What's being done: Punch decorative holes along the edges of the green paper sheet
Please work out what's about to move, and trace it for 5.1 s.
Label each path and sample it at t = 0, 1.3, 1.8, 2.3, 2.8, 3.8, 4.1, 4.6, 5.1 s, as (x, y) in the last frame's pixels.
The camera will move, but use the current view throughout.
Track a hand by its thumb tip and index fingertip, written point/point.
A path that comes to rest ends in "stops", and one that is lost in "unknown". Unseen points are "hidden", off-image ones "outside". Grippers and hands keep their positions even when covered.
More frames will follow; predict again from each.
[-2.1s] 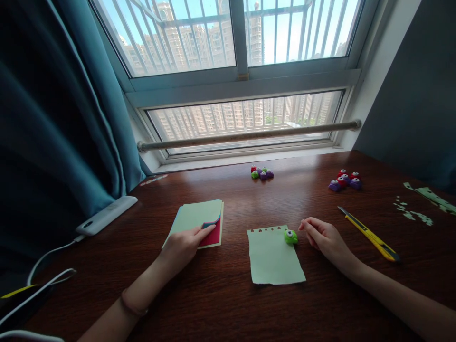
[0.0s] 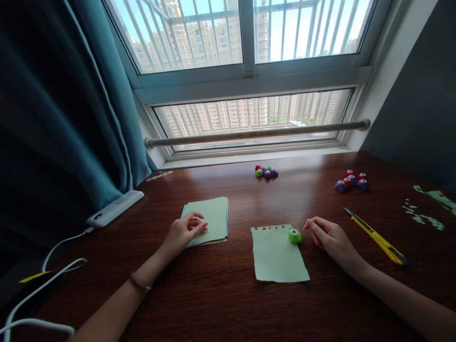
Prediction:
stack of colored paper: (207, 219) (205, 219) (204, 220) (202, 221) (201, 221) (200, 226) (201, 223) (201, 223) (201, 231)
pink paper sheet: hidden hidden (216, 233) (217, 230) (218, 227) (203, 215) (196, 221) (197, 221) (219, 228)
light blue paper sheet: hidden hidden hidden hidden hidden hidden (221, 227) (244, 177) (206, 201)
left hand: (207, 224)/(204, 220) (212, 239)/(216, 231) (208, 232)/(211, 231) (207, 229)/(209, 233) (207, 230)/(207, 231) (211, 239)/(211, 244) (210, 238)/(212, 236) (212, 238)/(221, 230) (208, 238)/(224, 227)
right hand: (308, 222)/(307, 231) (314, 216)/(311, 222) (226, 219)/(225, 225) (221, 228)/(224, 225) (219, 215)/(227, 213) (226, 223)/(220, 221) (226, 213)/(230, 208) (252, 185)/(247, 176) (232, 211)/(234, 197)

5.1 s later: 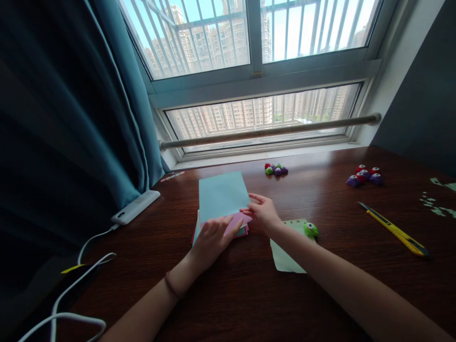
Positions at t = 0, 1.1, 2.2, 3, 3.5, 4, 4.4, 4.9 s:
light blue paper sheet: (223, 197) (219, 215) (213, 214) (208, 209) (214, 211) (201, 214) hidden hidden
pink paper sheet: hidden hidden (240, 230) (232, 229) (247, 155) (222, 208) (220, 210) (215, 214)
left hand: (227, 231)/(243, 221) (225, 222)/(228, 213) (233, 237)/(227, 223) (219, 217)/(219, 223) (226, 228)/(227, 224) (225, 233)/(227, 232) (228, 232)/(232, 229) (229, 235)/(234, 231)
right hand: (248, 205)/(249, 193) (251, 219)/(247, 218) (244, 222)/(242, 219) (236, 226)/(235, 225) (282, 155)/(274, 155) (236, 208)/(234, 210) (240, 210)/(239, 216) (240, 201)/(236, 204)

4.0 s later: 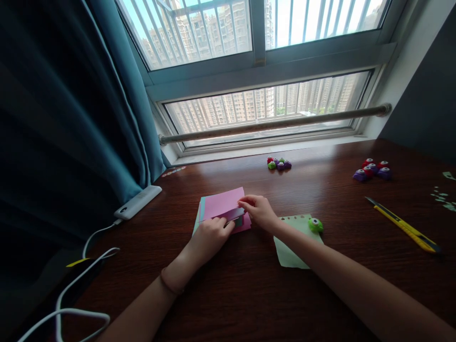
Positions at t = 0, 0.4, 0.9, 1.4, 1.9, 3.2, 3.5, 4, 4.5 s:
pink paper sheet: (224, 203) (222, 205) (217, 210) (215, 210) (216, 208) (213, 208) (213, 207) (205, 203) (217, 209)
pale yellow paper sheet: hidden hidden hidden hidden hidden hidden (235, 223) (229, 214) (230, 168)
left hand: (227, 228)/(230, 228) (230, 227)/(235, 224) (232, 230)/(237, 226) (225, 224)/(235, 213) (233, 232)/(235, 214) (230, 226)/(233, 213) (226, 221)/(231, 211) (216, 210)/(218, 205) (227, 226)/(237, 221)
right hand: (239, 204)/(237, 206) (242, 205)/(241, 212) (243, 197)/(238, 199) (255, 195)/(251, 193) (253, 206)/(250, 201) (239, 223)/(236, 218) (238, 212)/(237, 207) (239, 216)/(240, 219) (257, 176)/(251, 173)

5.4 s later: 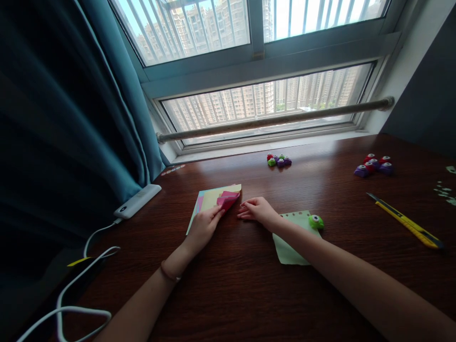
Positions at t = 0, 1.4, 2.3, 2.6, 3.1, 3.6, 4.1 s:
pale yellow paper sheet: (214, 199) (211, 196) (222, 202) (210, 191) (213, 187) hidden hidden
red paper sheet: hidden (226, 208) (225, 175) (222, 202) (216, 197) (211, 197) (211, 198)
left hand: (224, 211)/(228, 208) (225, 211)/(226, 206) (227, 221)/(232, 218) (229, 220)/(236, 213) (225, 216)/(229, 206) (226, 216)/(226, 204) (226, 217)/(224, 202)
right hand: (244, 204)/(241, 207) (225, 208)/(228, 214) (242, 180)/(238, 184) (237, 200)/(235, 203) (239, 197)/(236, 199) (243, 197)/(240, 199) (238, 207)/(237, 206)

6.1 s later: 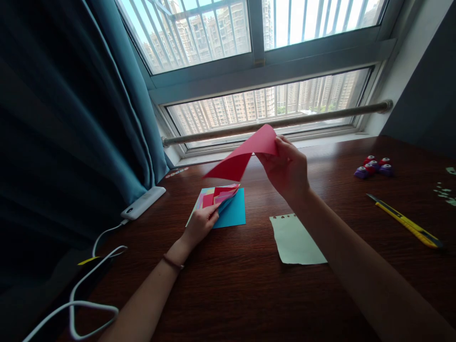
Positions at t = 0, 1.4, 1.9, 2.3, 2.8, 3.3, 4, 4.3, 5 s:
stack of colored paper: (218, 205) (220, 209) (219, 208) (218, 209) (215, 209) (217, 205) (217, 196) (219, 190) (220, 200)
pale yellow paper sheet: hidden (218, 191) (222, 188) (220, 188) (219, 189) (219, 181) hidden hidden hidden
red paper sheet: (246, 156) (221, 212) (219, 211) (218, 211) (214, 212) (216, 207) (217, 200) (218, 196) (220, 202)
left hand: (218, 212)/(222, 204) (209, 206)/(204, 217) (209, 206)/(207, 203) (207, 207)/(203, 204) (208, 207)/(203, 205) (213, 204)/(210, 198) (211, 206)/(207, 197) (212, 202)/(205, 194) (219, 206)/(212, 195)

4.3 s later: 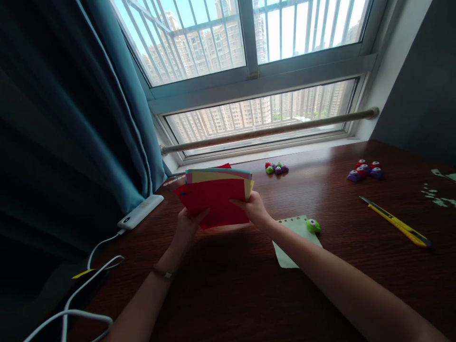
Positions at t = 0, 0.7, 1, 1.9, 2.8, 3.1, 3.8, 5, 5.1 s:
stack of colored paper: (217, 197) (219, 207) (220, 203) (219, 200) (220, 200) (218, 213) (211, 215) (216, 216) (216, 216)
red paper sheet: (216, 202) (219, 209) (220, 204) (219, 201) (220, 200) (218, 213) (211, 215) (216, 207) (214, 203)
left hand: (210, 209)/(204, 200) (217, 212)/(211, 201) (213, 208)/(202, 198) (215, 210)/(203, 199) (207, 209)/(206, 208) (201, 217)/(202, 217) (192, 216)/(186, 220) (216, 219)/(216, 207) (211, 212)/(213, 205)
right hand: (231, 201)/(232, 197) (231, 210)/(232, 201) (233, 203)/(236, 195) (239, 199)/(235, 194) (242, 206)/(240, 204) (234, 213)/(234, 214) (230, 228)/(227, 225) (313, 301)/(299, 306) (312, 300)/(298, 304)

